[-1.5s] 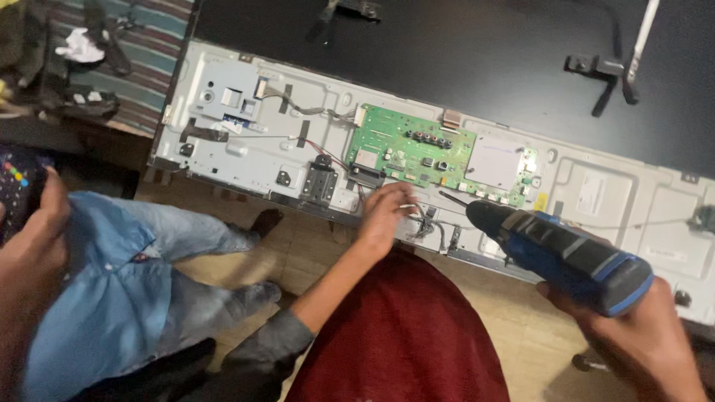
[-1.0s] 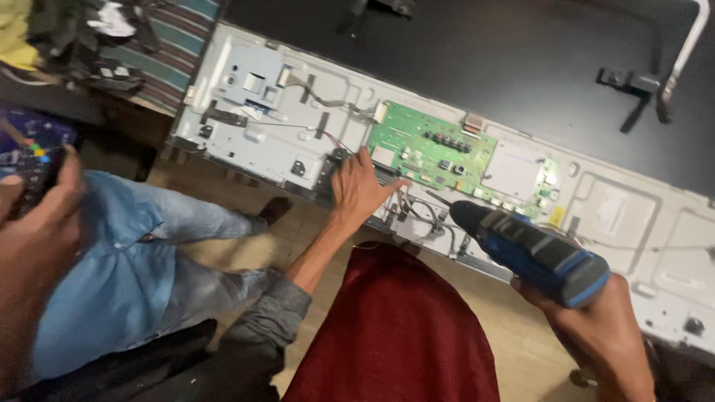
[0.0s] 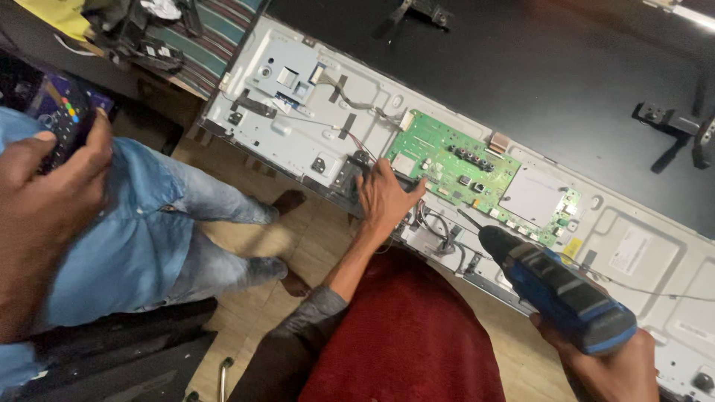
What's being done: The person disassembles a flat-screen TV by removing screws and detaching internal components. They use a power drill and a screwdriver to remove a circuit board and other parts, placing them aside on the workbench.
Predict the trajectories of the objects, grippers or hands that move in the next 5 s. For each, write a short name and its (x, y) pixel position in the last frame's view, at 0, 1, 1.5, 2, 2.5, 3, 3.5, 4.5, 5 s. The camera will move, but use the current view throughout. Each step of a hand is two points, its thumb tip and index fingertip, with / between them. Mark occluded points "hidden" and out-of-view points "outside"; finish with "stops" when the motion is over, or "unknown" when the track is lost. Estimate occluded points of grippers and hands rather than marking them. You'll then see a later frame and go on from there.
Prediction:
blue and black cordless drill: (556, 288) (572, 293) (587, 299) (590, 323) outside (599, 385) (587, 354) (500, 311) (459, 280)
small black plastic bracket: (403, 182) (400, 182) (404, 186) (415, 179) (411, 172) (403, 181) (383, 182) outside hidden
left hand: (425, 183)/(391, 170) (417, 182)/(387, 167) (400, 198)/(402, 174) (387, 179)/(416, 167) (392, 179)/(411, 166) (388, 191)/(406, 172) (394, 194)/(392, 192) outside/(161, 4) (235, 10)/(240, 12)
right hand: (539, 324)/(556, 295) (557, 324)/(581, 283) (566, 331)/(586, 297) (569, 353)/(589, 331) outside outside/(585, 382) (553, 396)/(552, 368) (471, 319)/(500, 290) (431, 300)/(450, 287)

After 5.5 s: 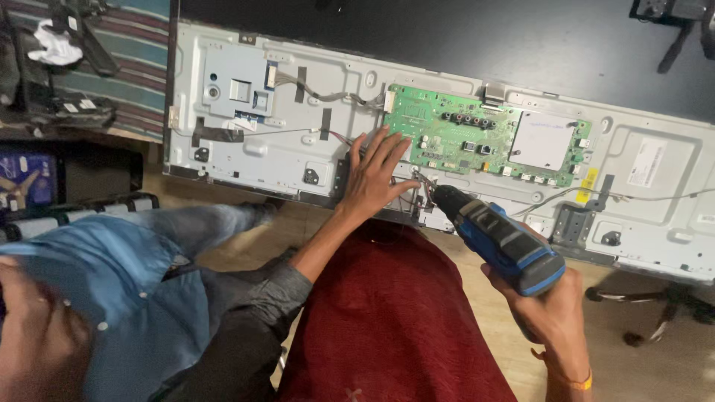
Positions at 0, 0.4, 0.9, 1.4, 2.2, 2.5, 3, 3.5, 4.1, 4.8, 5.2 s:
blue and black cordless drill: (503, 240) (503, 241) (501, 241) (488, 173) (598, 226) outside (711, 162) (693, 162) (671, 163) stops
green circuit board: (487, 136) (487, 136) (487, 136) (487, 136) (487, 136) (487, 136) (487, 136) (487, 136) (487, 136) (469, 121) (482, 127)
left hand: (421, 187)/(407, 138) (423, 186)/(411, 146) (424, 183)/(409, 147) (412, 173)/(409, 143) (437, 167)/(447, 152) (419, 136)/(425, 136) (254, 100)/(256, 90) (114, 38)/(124, 36) (307, 75)/(302, 57) (380, 100)/(363, 103) (384, 90)/(371, 105)
right hand: (488, 271)/(517, 230) (489, 270)/(515, 232) (488, 271)/(516, 229) (513, 210)/(498, 150) (580, 264)/(600, 215) (698, 218)/outside (693, 174)/outside (607, 140)/(628, 122) (571, 185)/(584, 172) (579, 158)/(578, 141) (577, 153)/(573, 154)

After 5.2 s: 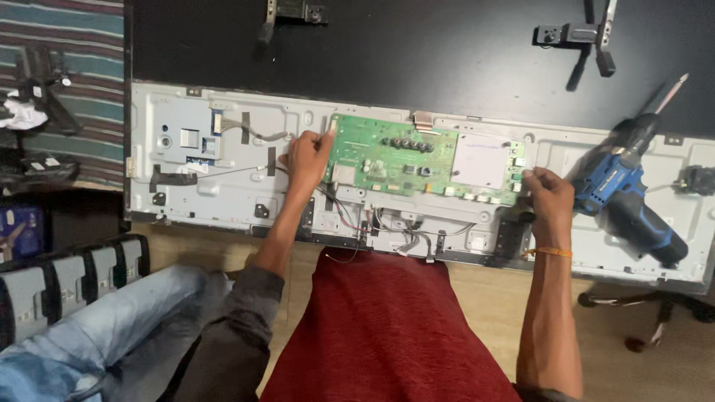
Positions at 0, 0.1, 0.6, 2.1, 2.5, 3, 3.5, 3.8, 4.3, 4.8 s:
green circuit board: (427, 159) (427, 156) (435, 180) outside outside outside outside (17, 45) hidden hidden
left hand: (331, 132)/(323, 145) (333, 128)/(326, 143) (330, 153)/(327, 165) outside/(25, 84) outside outside unknown
right hand: (525, 173)/(524, 173) (530, 172)/(527, 172) (552, 194)/(549, 190) (371, 173)/(373, 164) (406, 211)/(406, 202) (446, 250)/(446, 238) (484, 237)/(482, 225) (506, 247)/(505, 236) (461, 275)/(471, 264) (500, 246)/(502, 242)

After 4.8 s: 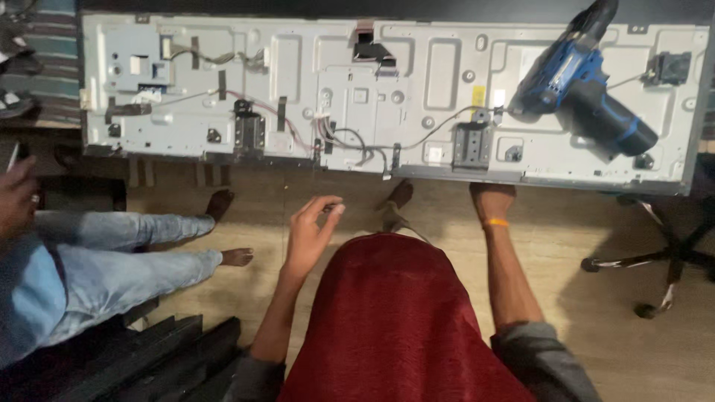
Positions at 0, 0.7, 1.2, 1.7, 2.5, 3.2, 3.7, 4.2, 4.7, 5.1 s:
wooden tool drawer: hidden (516, 206) (512, 231) (507, 242) (507, 242) (507, 242) (507, 242) (507, 242) (522, 241) (511, 216)
red-handled screwdriver: hidden hidden hidden hidden hidden hidden hidden hidden (523, 243) (549, 162)
left hand: (340, 207)/(339, 199) (391, 266)/(382, 239) (391, 303)/(391, 274) (390, 307)/(390, 278) (388, 306)/(384, 276) (379, 297)/(376, 268) (393, 298)/(384, 267) (393, 300)/(389, 269) (399, 276)/(388, 245) (400, 211)/(394, 200)
right hand: (479, 173)/(482, 171) (473, 269)/(479, 262) (507, 256)/(509, 251) (474, 262)/(469, 257) (446, 264)/(463, 253) (434, 263)/(442, 259) (454, 254)/(467, 258) (424, 203)/(430, 193) (534, 240)/(553, 228) (563, 164)/(600, 153)

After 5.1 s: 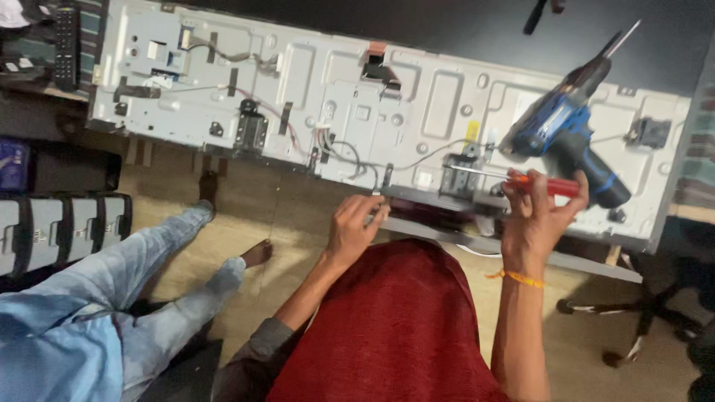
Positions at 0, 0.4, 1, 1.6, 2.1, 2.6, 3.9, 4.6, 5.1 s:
red-handled screwdriver: (531, 182) (464, 93) (422, 72) (404, 84) (396, 86) (398, 83) (390, 60) (401, 66) (393, 68)
left hand: (383, 214)/(379, 203) (388, 130)/(389, 118) (399, 116)/(401, 108) (395, 119)/(402, 97) (404, 116)/(402, 108) (401, 114)/(404, 105) (393, 110)/(395, 100) (396, 112)/(397, 104) (399, 109)/(398, 95)
right hand: (543, 184)/(581, 179) (448, 100)/(492, 57) (410, 86)/(424, 36) (391, 93)/(403, 79) (385, 100)/(404, 72) (399, 93)/(400, 89) (394, 69)/(384, 42) (394, 79)/(410, 62) (388, 91)/(400, 64)

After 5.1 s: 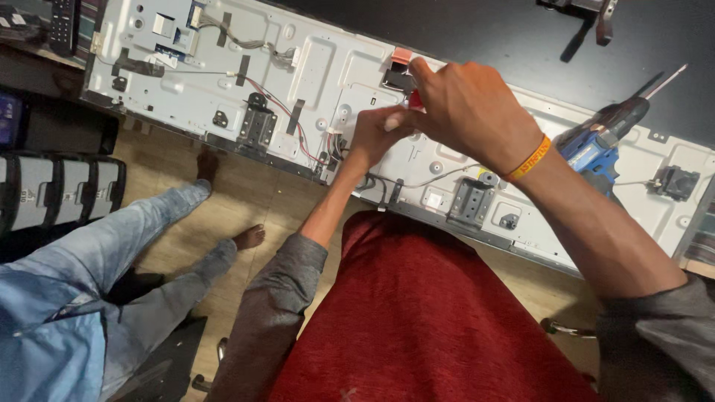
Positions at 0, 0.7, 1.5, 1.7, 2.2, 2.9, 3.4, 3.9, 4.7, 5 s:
red-handled screwdriver: (416, 100) (445, 92) (416, 58) (405, 57) (395, 60) (385, 67) (361, 77) (367, 68) (366, 71) (372, 57)
left hand: (415, 132)/(415, 117) (415, 125)/(409, 114) (290, 93)/(308, 111) (280, 96)/(302, 120) (304, 93)/(319, 108) (371, 104)/(369, 88) (378, 93)/(378, 87) (376, 89)/(365, 89) (381, 88)/(377, 82) (382, 82)/(383, 76)
right hand: (407, 125)/(425, 97) (426, 106)/(439, 59) (406, 54)/(426, 15) (396, 55)/(404, 21) (385, 58)/(393, 29) (363, 68)/(384, 49) (351, 84)/(352, 65) (347, 80)/(351, 47) (351, 70)/(370, 53) (363, 70)/(378, 52)

